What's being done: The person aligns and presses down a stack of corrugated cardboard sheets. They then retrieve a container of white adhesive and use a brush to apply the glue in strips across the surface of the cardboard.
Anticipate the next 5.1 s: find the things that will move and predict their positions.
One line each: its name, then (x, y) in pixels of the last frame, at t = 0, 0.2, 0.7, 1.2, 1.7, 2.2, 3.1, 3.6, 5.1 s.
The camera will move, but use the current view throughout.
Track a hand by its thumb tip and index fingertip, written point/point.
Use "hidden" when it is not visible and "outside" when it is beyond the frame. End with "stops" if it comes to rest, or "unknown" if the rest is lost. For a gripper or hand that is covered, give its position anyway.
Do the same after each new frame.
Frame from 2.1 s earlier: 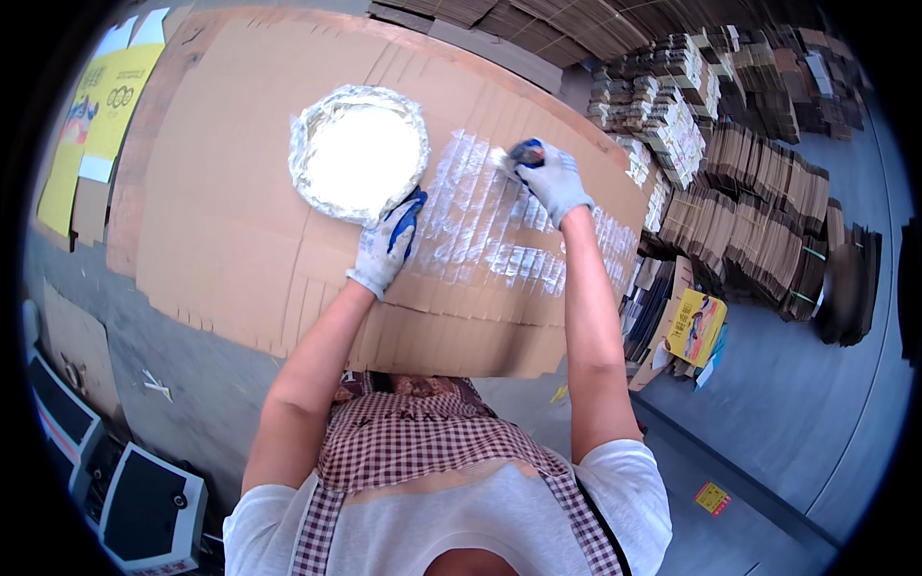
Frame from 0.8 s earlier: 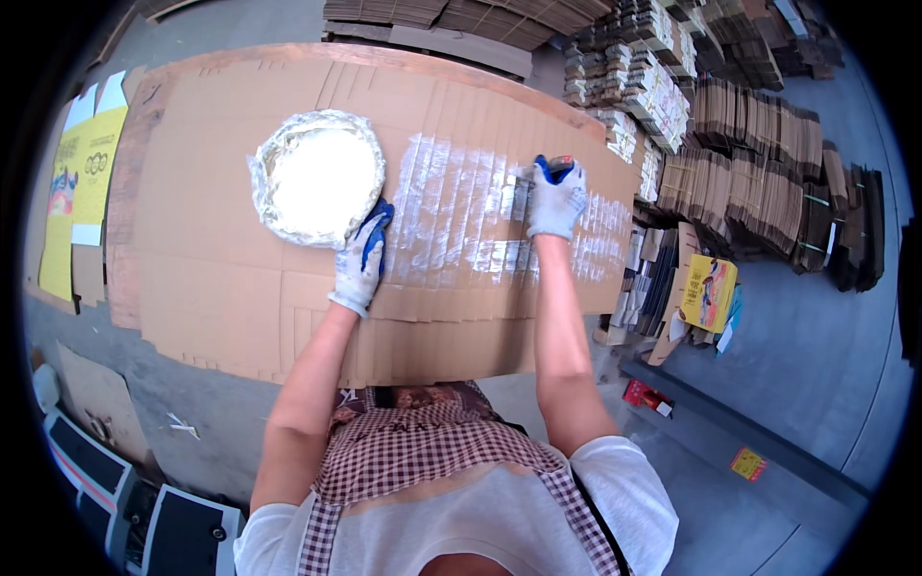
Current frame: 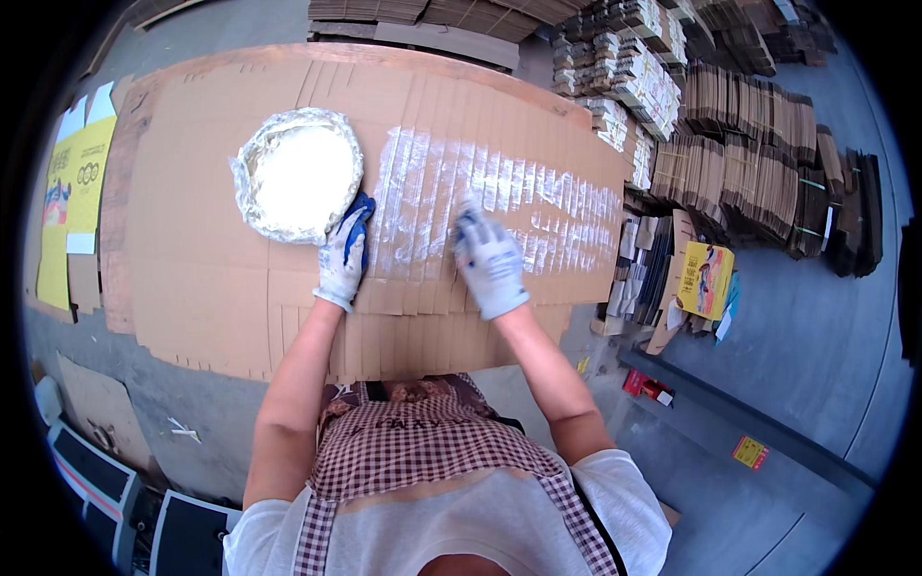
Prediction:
glue brush: (470, 216) (502, 205) (547, 200) (517, 161) (536, 154) (512, 226) (472, 265) (498, 276) (547, 213)
right hand: (467, 248)/(463, 221) (492, 227)/(492, 205) (536, 206)/(543, 189) (506, 155)/(530, 157) (529, 148)/(550, 152) (496, 228)/(517, 216) (467, 310)/(461, 283) (482, 315)/(486, 285) (539, 229)/(543, 215)

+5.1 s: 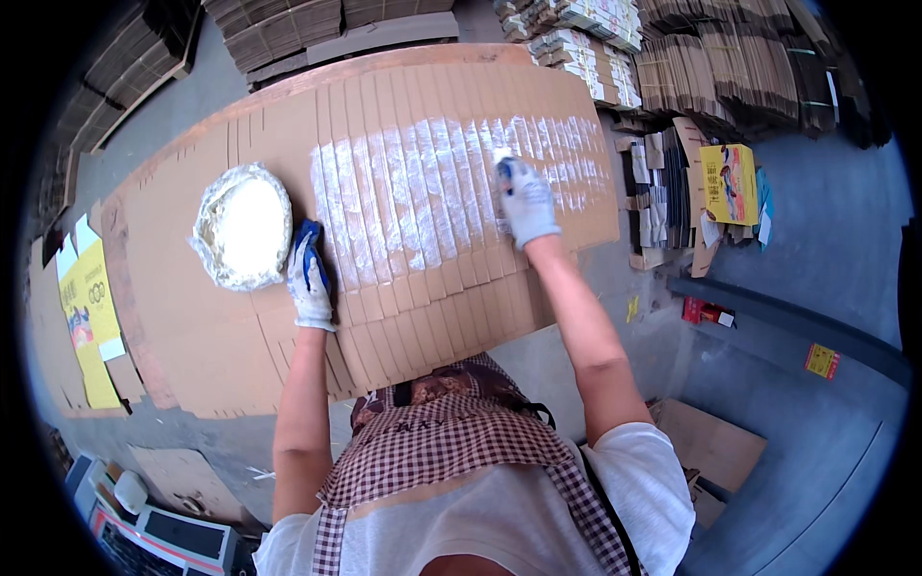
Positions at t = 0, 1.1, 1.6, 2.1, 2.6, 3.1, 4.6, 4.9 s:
glue brush: (504, 166) (486, 145) (544, 139) (563, 218) (614, 212) (583, 212) (559, 229) (596, 220)
left hand: (309, 251)/(314, 229) (307, 255)/(310, 234) (308, 257)/(312, 234) (303, 251)/(306, 230) (315, 256)/(308, 229) (570, 287)/(571, 256) stops
right hand: (502, 185)/(501, 169) (482, 157)/(496, 137) (534, 149)/(546, 134) (549, 216)/(567, 212) (617, 209)/(625, 201) (582, 218)/(592, 206) (557, 244)/(565, 221) (587, 229)/(600, 209)

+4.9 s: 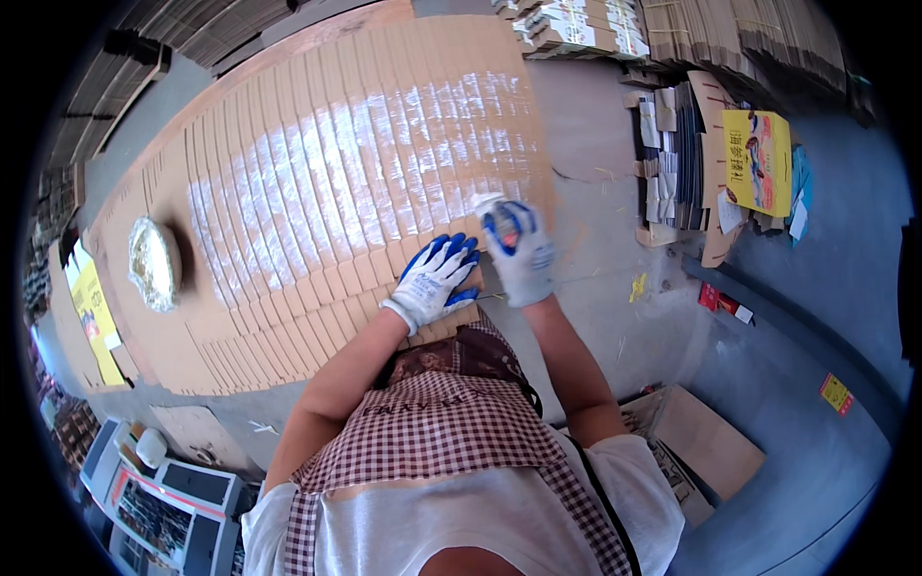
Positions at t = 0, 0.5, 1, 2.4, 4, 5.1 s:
glue brush: (498, 217) (560, 193) (513, 155) (450, 106) (455, 72) (539, 75)
right hand: (488, 229)/(504, 203) (556, 200)/(573, 188) (506, 165)/(520, 140) (453, 144)/(437, 118) (445, 76)/(472, 62) (528, 72)/(557, 57)

